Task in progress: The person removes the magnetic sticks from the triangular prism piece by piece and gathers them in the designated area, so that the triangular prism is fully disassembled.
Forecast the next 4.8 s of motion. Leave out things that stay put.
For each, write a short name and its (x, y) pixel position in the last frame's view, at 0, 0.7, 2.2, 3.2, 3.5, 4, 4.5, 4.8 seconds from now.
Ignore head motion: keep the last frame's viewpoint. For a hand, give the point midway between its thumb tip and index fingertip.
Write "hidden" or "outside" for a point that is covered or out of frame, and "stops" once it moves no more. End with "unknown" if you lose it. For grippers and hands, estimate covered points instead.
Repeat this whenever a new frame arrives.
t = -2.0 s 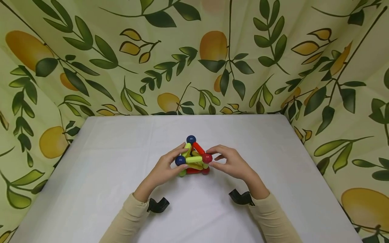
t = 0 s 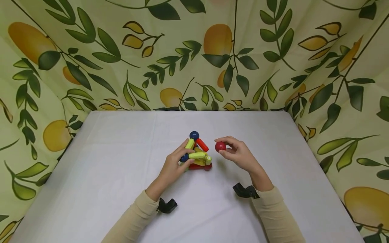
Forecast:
red magnetic ball: (220, 146) (226, 142) (230, 137) stops
right hand: (219, 148) (227, 142) (234, 136) (216, 142) (206, 150) (200, 157) stops

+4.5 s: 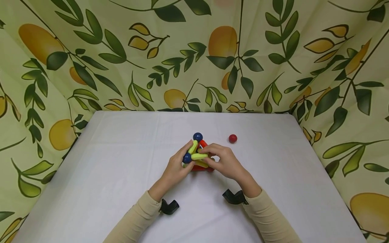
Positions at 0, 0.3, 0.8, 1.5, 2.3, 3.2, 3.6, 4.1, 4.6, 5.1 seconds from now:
short lime green magnetic stick: (200, 156) (200, 156) (222, 140) (247, 140) (246, 143) stops
right hand: (203, 158) (204, 157) (228, 141) (252, 139) (253, 142) (250, 136) (234, 137) (215, 145) (209, 149) (208, 148)

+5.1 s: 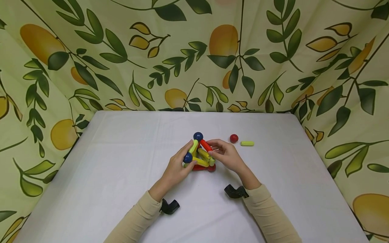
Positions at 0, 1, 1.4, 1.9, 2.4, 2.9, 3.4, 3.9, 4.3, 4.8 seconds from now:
short red magnetic stick: (206, 146) (207, 144) (212, 142) (238, 137) (248, 141) (248, 147) stops
right hand: (209, 148) (210, 148) (217, 145) (244, 137) (255, 141) (255, 146) (256, 148) (258, 148) (257, 143) (238, 146)

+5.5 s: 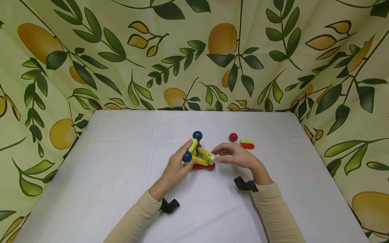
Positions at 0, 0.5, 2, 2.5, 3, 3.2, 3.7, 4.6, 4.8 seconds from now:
short lime green magnetic stick: (211, 159) (212, 160) (214, 154) (225, 146) (244, 149) (246, 150) stops
right hand: (217, 158) (212, 161) (216, 153) (229, 146) (248, 148) (251, 149) (256, 151) (251, 146) (245, 147)

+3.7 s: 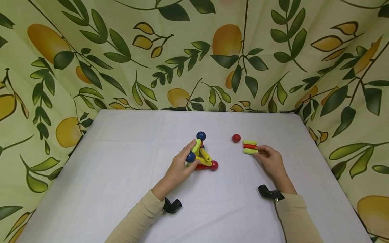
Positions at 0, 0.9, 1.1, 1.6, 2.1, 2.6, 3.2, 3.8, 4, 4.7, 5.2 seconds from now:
long yellow magnetic stick: (205, 155) hidden hidden (205, 155) (205, 155) (206, 154) (209, 151) (231, 137) (249, 134) (274, 141) (273, 144)
right hand: (259, 152) (255, 147) (248, 149) (228, 155) (211, 156) (204, 158) (211, 153) (239, 138) (258, 134) (283, 141) (285, 143)

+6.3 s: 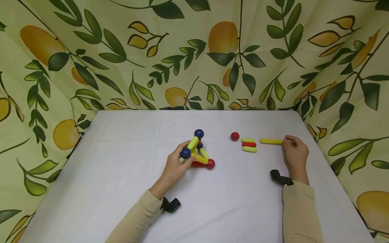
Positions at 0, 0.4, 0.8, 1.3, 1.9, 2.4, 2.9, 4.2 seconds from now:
magnetic stick-and-ball prism: (197, 153) (195, 153) (198, 157) (197, 158) (195, 160) stops
right hand: (290, 138) (284, 133) (239, 137) (210, 151) stops

